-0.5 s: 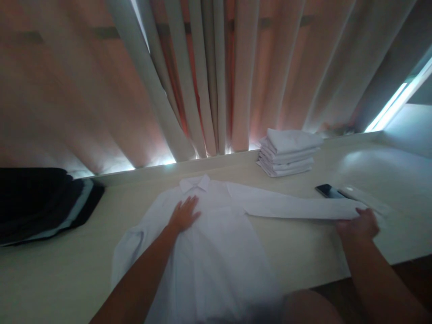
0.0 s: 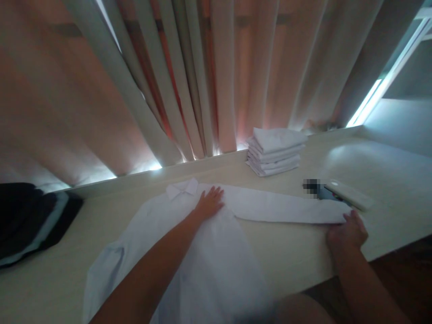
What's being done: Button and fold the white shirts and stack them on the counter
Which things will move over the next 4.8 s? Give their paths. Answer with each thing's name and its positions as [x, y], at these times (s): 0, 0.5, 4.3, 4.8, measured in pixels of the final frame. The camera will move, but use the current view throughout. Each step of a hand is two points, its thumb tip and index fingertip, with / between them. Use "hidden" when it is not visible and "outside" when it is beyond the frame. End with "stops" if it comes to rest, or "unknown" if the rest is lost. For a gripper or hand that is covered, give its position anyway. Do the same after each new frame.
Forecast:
left hand: [222, 205]/[223, 193] [197, 207]/[196, 196] unknown

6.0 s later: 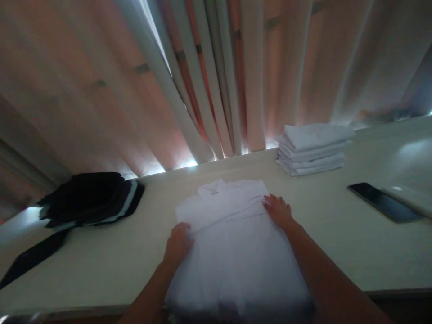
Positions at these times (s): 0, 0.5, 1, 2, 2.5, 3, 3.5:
white long-sleeved shirt: [233, 248] [229, 246] [232, 246] [223, 243] [223, 245] [220, 242] [220, 242]
left hand: [190, 237]/[190, 227] [176, 238]/[176, 237] unknown
right hand: [265, 202]/[264, 197] [264, 200]/[264, 197] [262, 205]/[262, 200] [253, 221]/[251, 207] [252, 222]/[250, 208] [246, 219]/[245, 206] [241, 214]/[241, 201]

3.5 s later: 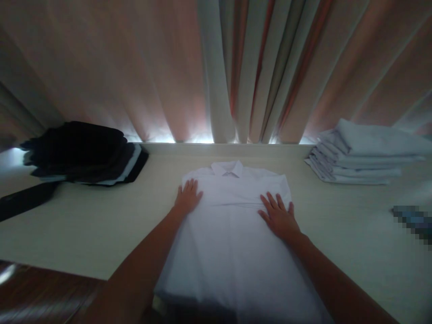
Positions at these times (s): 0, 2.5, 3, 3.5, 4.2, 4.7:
white long-sleeved shirt: [233, 234] outside outside [252, 284] [241, 222] [237, 223]
left hand: [201, 192]/[197, 182] outside unknown

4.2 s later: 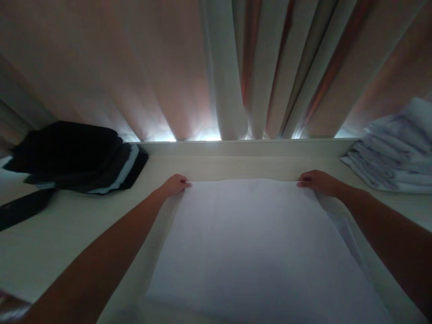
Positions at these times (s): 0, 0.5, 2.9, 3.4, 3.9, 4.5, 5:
white long-sleeved shirt: [257, 241] [252, 244] [270, 312] [297, 300] [297, 289] [277, 268] [277, 268]
left hand: [190, 184]/[185, 187] [211, 228]/[215, 211] [183, 242]/[182, 222] [307, 194]/[295, 172] [325, 227]/[320, 219] [274, 258]/[280, 235] [250, 210]/[244, 191]
right hand: [298, 183]/[300, 186] [283, 235]/[289, 212] outside outside/[327, 314] outside [319, 307]/[332, 274] [293, 242]/[304, 217]

